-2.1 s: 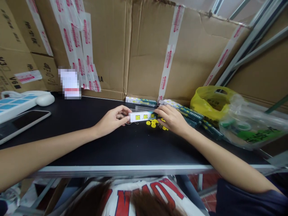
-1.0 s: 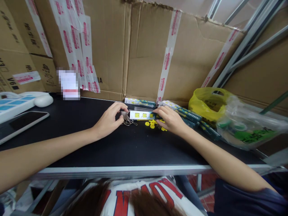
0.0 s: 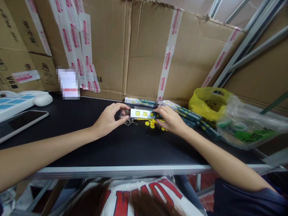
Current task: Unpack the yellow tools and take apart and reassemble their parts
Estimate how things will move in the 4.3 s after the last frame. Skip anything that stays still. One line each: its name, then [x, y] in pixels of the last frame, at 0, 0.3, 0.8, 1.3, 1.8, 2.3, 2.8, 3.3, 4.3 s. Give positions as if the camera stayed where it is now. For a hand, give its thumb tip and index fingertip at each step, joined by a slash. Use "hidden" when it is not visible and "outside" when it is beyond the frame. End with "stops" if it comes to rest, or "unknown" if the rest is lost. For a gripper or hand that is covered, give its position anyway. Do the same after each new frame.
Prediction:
white and teal packaging box: [146, 114] [146, 115] [146, 116] [147, 115] [154, 110] [151, 111] [170, 96] [179, 102] [183, 105]
yellow and clear tube spring scale: hidden hidden hidden hidden [133, 114] [131, 114] [132, 100] [136, 107] [142, 115]
small yellow screw cap: hidden hidden hidden hidden hidden hidden [151, 94] [155, 105] [164, 117]
metal wire loop handle: hidden hidden hidden hidden hidden hidden [143, 97] [147, 106] [155, 117]
left hand: [128, 116]/[129, 110] [130, 120]/[129, 111] [131, 122]/[129, 121] [130, 122]/[126, 121] [128, 119]/[121, 119] [129, 118]/[128, 116] [122, 105]/[121, 105] [125, 109]/[124, 109] [128, 115]/[128, 116]
right hand: [157, 119]/[153, 113] [157, 119]/[153, 113] [156, 119]/[152, 113] [158, 117]/[153, 111] [163, 111]/[160, 106] [161, 113]/[157, 107] [176, 102]/[173, 94] [182, 104]/[183, 101] [155, 119]/[153, 121]

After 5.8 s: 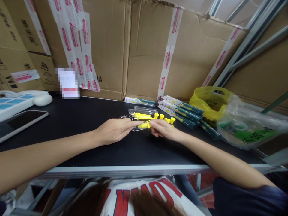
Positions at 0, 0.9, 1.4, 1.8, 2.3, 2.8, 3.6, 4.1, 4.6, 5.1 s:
left hand: [131, 128]/[141, 122] [131, 134]/[140, 127] [132, 132]/[139, 124] stops
right hand: [149, 122]/[154, 133] [149, 133]/[152, 133] [150, 130]/[152, 131] [148, 133]/[150, 130] [149, 126]/[151, 134] [148, 130]/[151, 130] [150, 124]/[153, 131] [149, 128]/[151, 130] [150, 131]/[151, 129] [150, 126]/[152, 131]

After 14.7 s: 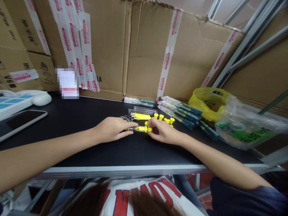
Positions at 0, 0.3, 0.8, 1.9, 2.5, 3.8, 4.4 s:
small yellow screw cap: [150, 130] [148, 129] [149, 129] [149, 131] [149, 133] [161, 117] hidden
right hand: [149, 133]/[150, 129] [148, 129]/[149, 130] [148, 131]/[147, 127] [148, 129]/[149, 130] [148, 128]/[147, 129] [158, 117]/[159, 116] [148, 130]/[148, 123]

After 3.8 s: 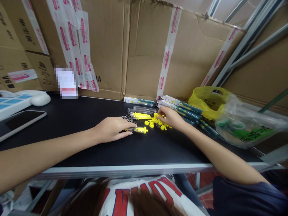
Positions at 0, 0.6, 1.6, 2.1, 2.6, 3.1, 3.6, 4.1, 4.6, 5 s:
yellow and clear tube spring scale: [131, 129] [131, 128] [129, 126] [128, 124] [128, 125] [129, 128] [130, 128] [130, 126] [131, 126] [132, 126]
left hand: [131, 133]/[135, 127] [131, 132]/[136, 125] [128, 127]/[141, 117] [132, 126]/[139, 114] [131, 128]/[137, 117] [130, 131]/[137, 121] [132, 130]/[136, 123] [131, 129]/[134, 123] [134, 129]/[132, 126] [137, 129]/[135, 127]
right hand: [158, 116]/[159, 115] [148, 129]/[147, 123] [140, 127]/[145, 135] [138, 124]/[141, 130] [140, 131]/[139, 133] [141, 133]/[142, 136] [140, 135]/[140, 134] [142, 129]/[143, 130] [140, 128]/[139, 125] [140, 126]/[140, 124]

